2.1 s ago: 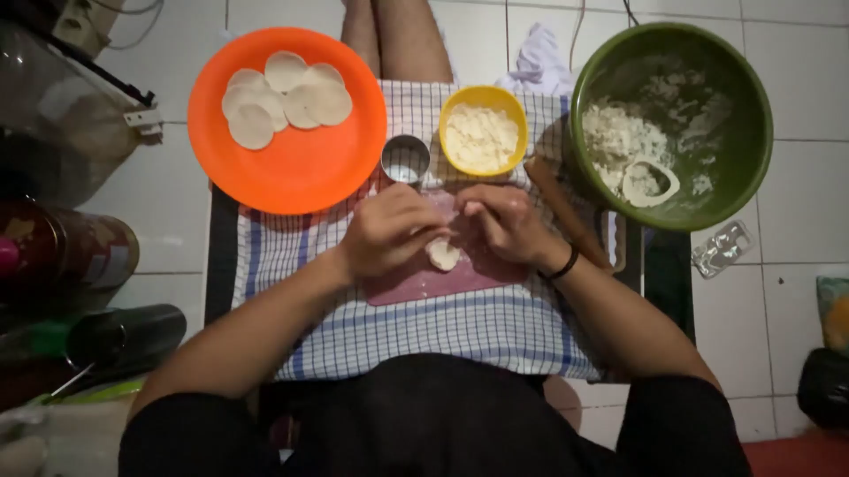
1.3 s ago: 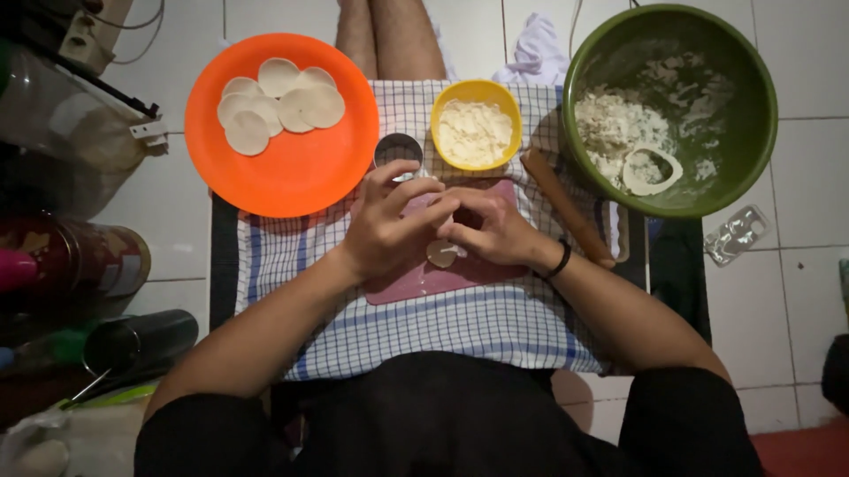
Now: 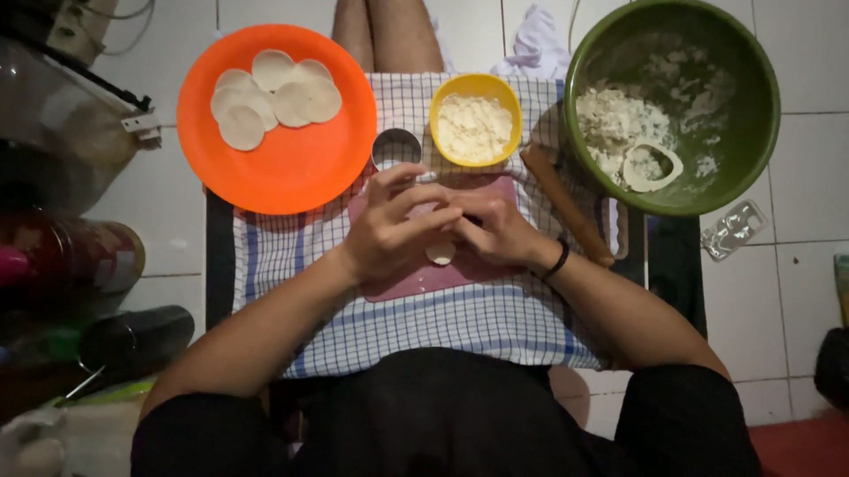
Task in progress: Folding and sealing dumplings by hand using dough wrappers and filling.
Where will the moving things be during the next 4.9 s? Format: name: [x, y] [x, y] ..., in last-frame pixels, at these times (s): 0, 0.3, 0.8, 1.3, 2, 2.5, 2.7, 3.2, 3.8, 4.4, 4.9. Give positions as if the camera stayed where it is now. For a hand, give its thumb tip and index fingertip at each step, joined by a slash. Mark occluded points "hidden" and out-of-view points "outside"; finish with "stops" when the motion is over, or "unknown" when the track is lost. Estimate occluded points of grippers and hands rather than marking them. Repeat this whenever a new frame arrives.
right hand: [446, 216]/[447, 230] [442, 222]/[436, 207] [444, 231]/[434, 209] [433, 237]/[432, 223] [439, 223]/[438, 226] [444, 225]/[438, 210] [439, 232]/[428, 219] [434, 232]/[446, 236] [455, 222]/[436, 226] [445, 223]/[440, 212] [447, 236]/[442, 213]

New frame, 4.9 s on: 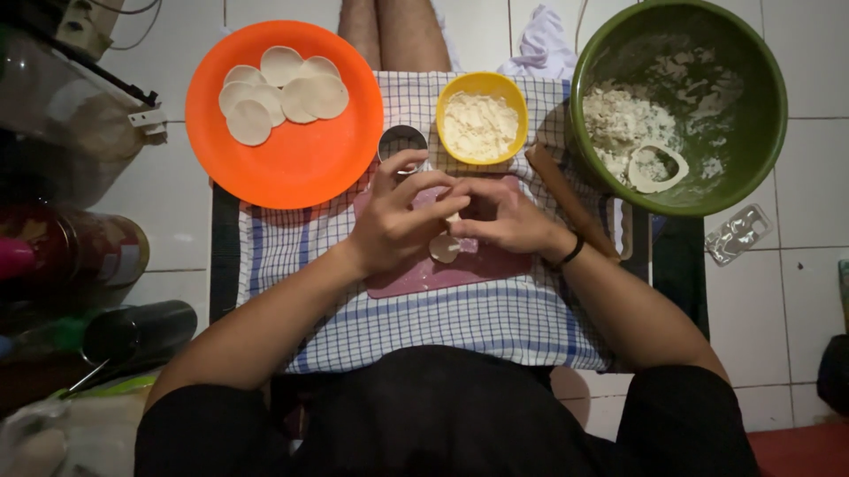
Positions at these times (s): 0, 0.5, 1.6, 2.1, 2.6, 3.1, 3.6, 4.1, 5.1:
left hand: [456, 210]/[467, 198] [461, 230]/[470, 211] [457, 216]/[470, 204] [463, 221]/[470, 203] [454, 226]/[465, 210] [455, 215]/[468, 198] [457, 219]/[470, 201] [460, 224]/[476, 208] [463, 222]/[470, 199]
right hand: [450, 233]/[444, 210] [436, 236]/[434, 228] [447, 227]/[448, 219] [442, 232]/[436, 223] [439, 230]/[445, 236] [445, 230]/[449, 213] [443, 229]/[435, 222] [442, 237]/[431, 226] [444, 233]/[443, 219]

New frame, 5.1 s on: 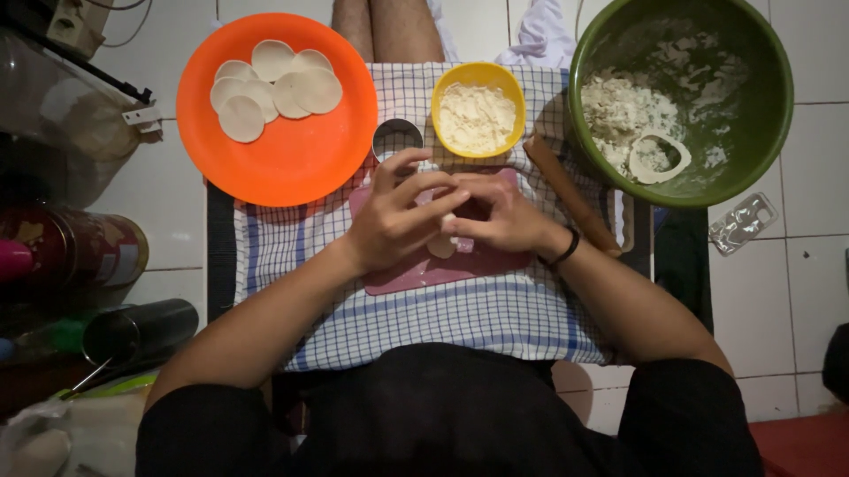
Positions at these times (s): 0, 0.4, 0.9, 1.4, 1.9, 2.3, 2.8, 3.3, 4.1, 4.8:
right hand: [442, 228]/[441, 214] [437, 230]/[424, 217] [440, 223]/[433, 221] [440, 236]/[442, 221] [442, 233]/[436, 221] [444, 232]/[432, 232] [440, 240]/[436, 220] [442, 237]/[436, 220] [445, 231]/[437, 224] [444, 236]/[436, 215]

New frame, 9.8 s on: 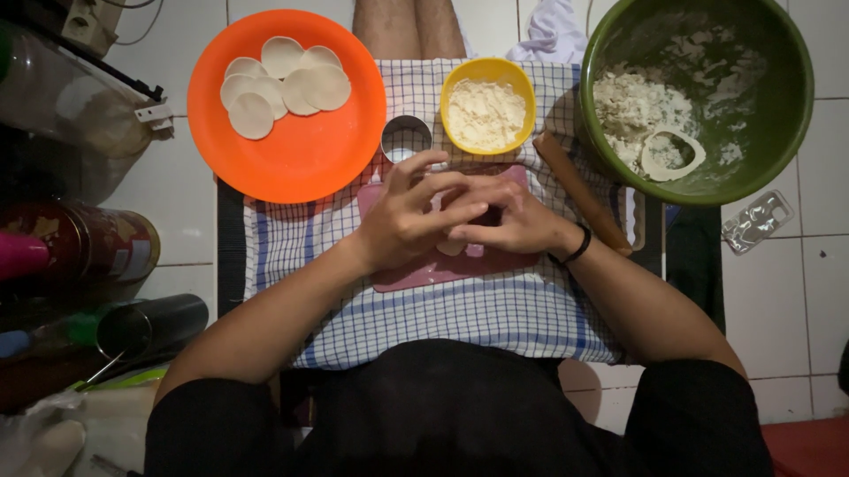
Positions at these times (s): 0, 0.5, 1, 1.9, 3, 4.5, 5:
small white dough piece: hidden hidden [453, 232] hidden hidden [461, 200] hidden
left hand: [470, 217]/[484, 206] [469, 219]/[484, 206] [472, 221]/[485, 207] [470, 223]/[483, 205] [468, 217]/[483, 206] [423, 284]/[384, 269] [480, 230]/[486, 204]
right hand: [456, 234]/[448, 217] [454, 233]/[450, 209] [454, 238]/[444, 213] [453, 234]/[442, 216] [453, 232]/[443, 211] [459, 216]/[449, 202] [453, 216]/[452, 200]

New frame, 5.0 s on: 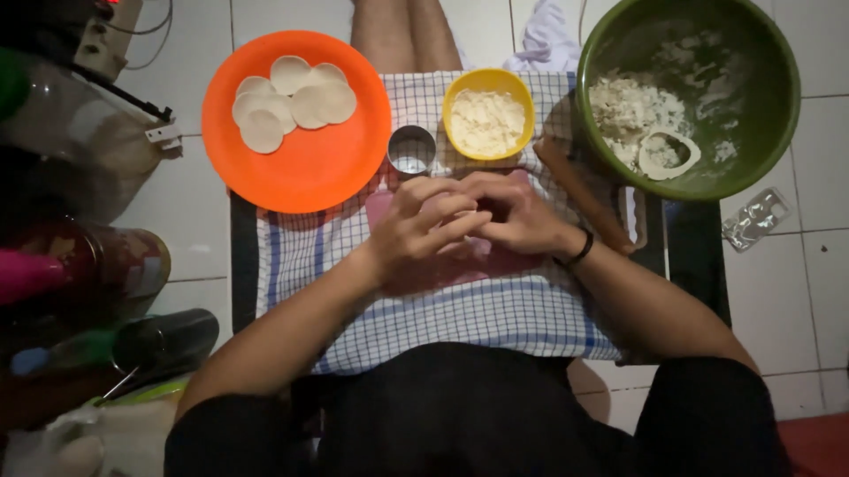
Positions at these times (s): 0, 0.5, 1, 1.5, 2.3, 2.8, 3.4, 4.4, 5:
left hand: [483, 240]/[488, 214] [486, 243]/[476, 195] [478, 217]/[480, 208] [473, 210]/[479, 201] [470, 208]/[481, 202] [469, 216]/[479, 210] [476, 216]/[484, 206] [469, 210]/[473, 207] [470, 212]/[472, 207]
right hand: [457, 228]/[456, 212] [451, 224]/[467, 210] [464, 225]/[446, 213] [466, 221]/[464, 214] [468, 221]/[464, 219] [460, 229]/[461, 218] [464, 224]/[468, 225] [470, 218]/[461, 222] [457, 230]/[460, 217]

